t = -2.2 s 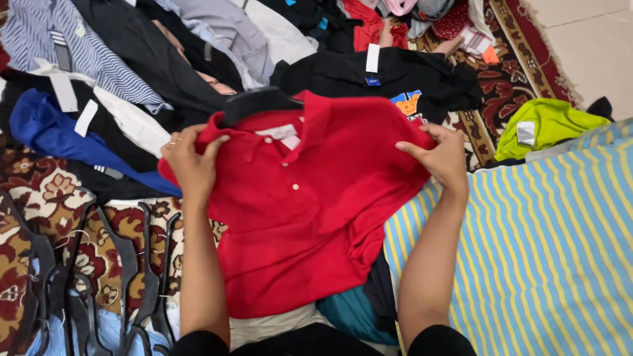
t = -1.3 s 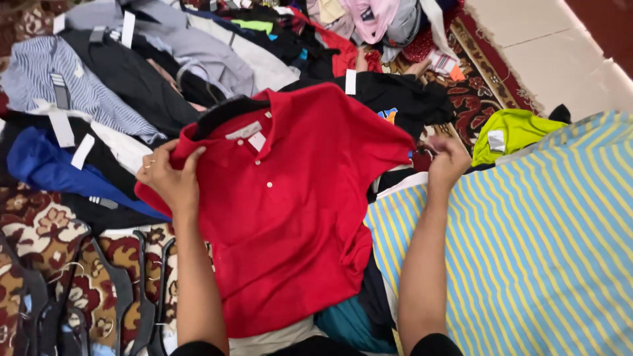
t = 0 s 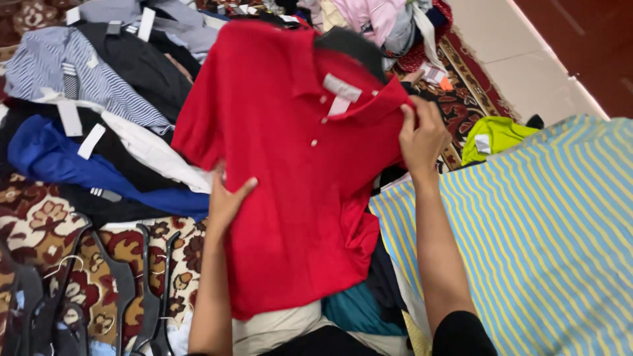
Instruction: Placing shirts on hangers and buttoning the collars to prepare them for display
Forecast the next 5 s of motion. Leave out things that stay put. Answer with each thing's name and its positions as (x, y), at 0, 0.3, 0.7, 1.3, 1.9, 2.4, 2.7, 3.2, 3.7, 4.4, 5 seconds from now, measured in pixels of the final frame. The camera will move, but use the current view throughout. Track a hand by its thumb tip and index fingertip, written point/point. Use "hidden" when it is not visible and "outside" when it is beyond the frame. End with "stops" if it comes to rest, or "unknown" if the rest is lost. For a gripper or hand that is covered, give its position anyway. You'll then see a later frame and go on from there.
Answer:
red polo shirt on a hanger: (295, 178) (324, 152) (356, 152) (434, 211) (545, 237) (530, 238) (522, 239) (527, 235) (531, 236) (508, 249) (537, 254)
left hand: (259, 178)/(227, 160) (282, 211)/(282, 204) (296, 216)/(290, 192) (315, 262)/(339, 234) (481, 223)/(474, 191) (461, 215)/(452, 193) (451, 214)/(445, 195) (441, 210)/(439, 195) (426, 193)/(428, 175) (450, 215)/(457, 202) (390, 213)/(399, 213)
right hand: (403, 105)/(408, 99) (454, 103)/(461, 102) (516, 126)/(522, 126) outside outside (612, 254)/(623, 238) (532, 297)/(538, 283) (518, 283)/(509, 269) (555, 344)/(559, 329) outside (452, 244)/(452, 244)

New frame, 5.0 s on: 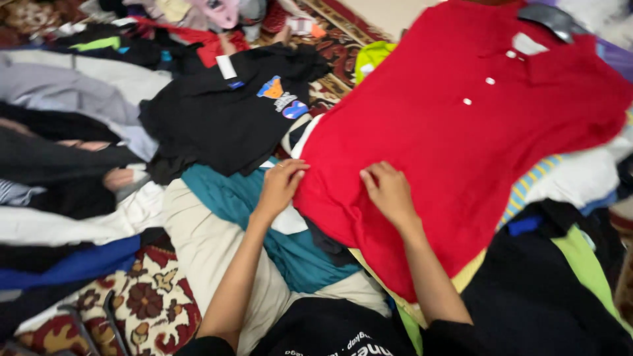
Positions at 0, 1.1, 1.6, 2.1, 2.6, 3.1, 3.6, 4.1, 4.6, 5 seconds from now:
red polo shirt on a hanger: (440, 148) (413, 137) stops
black Best Friend T-shirt: (232, 109) (229, 116) (227, 112) (228, 112) (228, 110) (234, 117) (231, 120) (230, 109) (192, 175) (139, 146)
left hand: (302, 172)/(310, 168) (199, 149)/(184, 156) (197, 150)/(183, 146) (208, 150)/(186, 164) (192, 117)/(174, 129) (188, 155)/(174, 150) (186, 159)/(186, 155) (165, 162)/(168, 154) (25, 248)/(40, 255) (9, 204)/outside
right hand: (363, 174)/(363, 173) (305, 104)/(311, 108) (299, 102)/(306, 100) (293, 103)/(297, 99) (293, 101)/(300, 97) (295, 82)/(304, 83) (298, 85)/(303, 85) (315, 27)/(315, 29) (275, 58)/(263, 38) (258, 29)/(244, 19)

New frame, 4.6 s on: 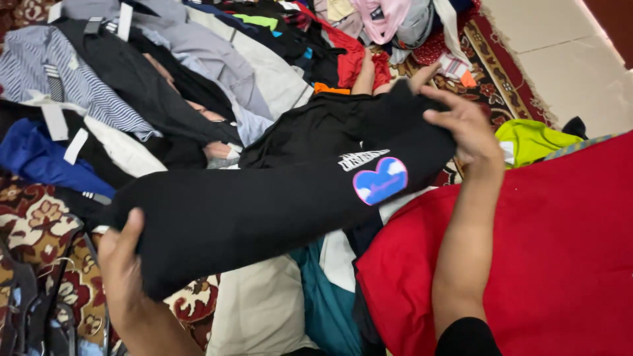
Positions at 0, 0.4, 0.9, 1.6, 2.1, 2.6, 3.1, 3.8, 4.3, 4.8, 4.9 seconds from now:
black Best Friend T-shirt: (287, 203) (257, 156) (267, 156) (259, 154) (275, 185) stops
left hand: (132, 207)/(138, 216) (138, 164)/(100, 145) (203, 188)/(190, 196) (152, 227)/(162, 219) (203, 271)/(181, 254) (289, 187)/(280, 162) (289, 142)/(277, 120) (266, 89)/(264, 78) (272, 86)/(273, 89) (270, 105)/(257, 84) (273, 103)/(255, 86)
right hand: (425, 116)/(422, 88) (427, 85)/(418, 71) (362, 146)/(376, 140) (383, 116)/(386, 104) (381, 195)/(380, 176) (337, 207)/(315, 184) (335, 175)/(328, 154) (337, 184)/(326, 158) stops

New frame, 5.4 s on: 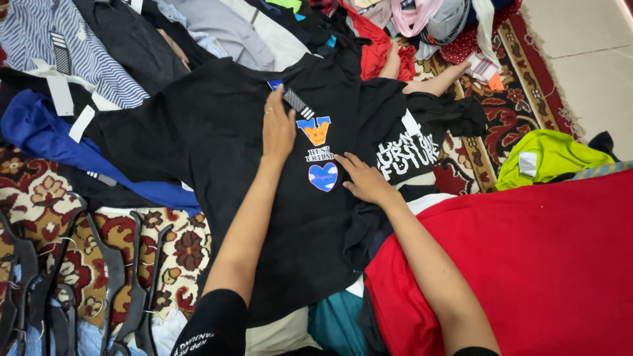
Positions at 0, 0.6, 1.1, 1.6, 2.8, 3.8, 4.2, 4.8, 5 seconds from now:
black Best Friend T-shirt: (284, 183) (284, 183) (286, 184) (295, 237) (304, 257) (306, 251) stops
left hand: (292, 109)/(280, 84) (284, 188)/(269, 169) (210, 194)/(192, 199) (153, 227)/(177, 213) (190, 296)/(163, 267) (290, 186)/(294, 191) (289, 193)/(292, 194) (272, 213)/(266, 191) (233, 226)/(227, 222)
right hand: (346, 184)/(335, 157) (366, 168)/(379, 162) (370, 142)/(368, 144) (421, 168)/(417, 170) (429, 231)/(430, 197) (313, 182)/(309, 175) (294, 173)/(284, 172) (285, 207)/(300, 206) (285, 209)/(298, 214)

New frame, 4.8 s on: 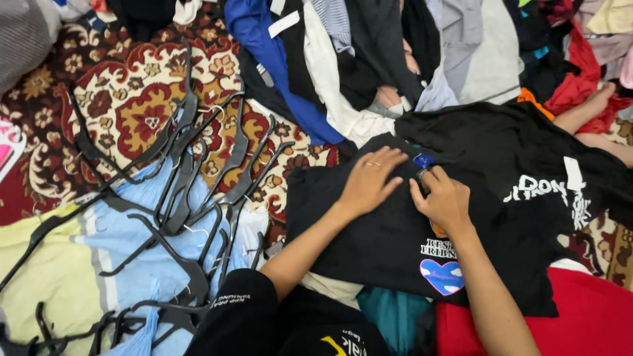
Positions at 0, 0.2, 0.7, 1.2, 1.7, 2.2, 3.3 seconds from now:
black plastic hanger: (242, 185) (242, 185) (240, 181) (309, 144) (444, 142) (499, 135) (517, 136)
left hand: (401, 180)/(407, 158) (354, 171)/(346, 165) (244, 168)/(244, 170) (328, 128)/(326, 120) (414, 103)/(406, 100) (438, 133)/(433, 122) (387, 118)/(386, 115)
right hand: (412, 181)/(426, 188) (407, 183)/(416, 194) (406, 181)/(413, 194) (405, 182)/(409, 190) (403, 195)/(404, 178) (487, 169)/(484, 158) (500, 157)/(513, 164)

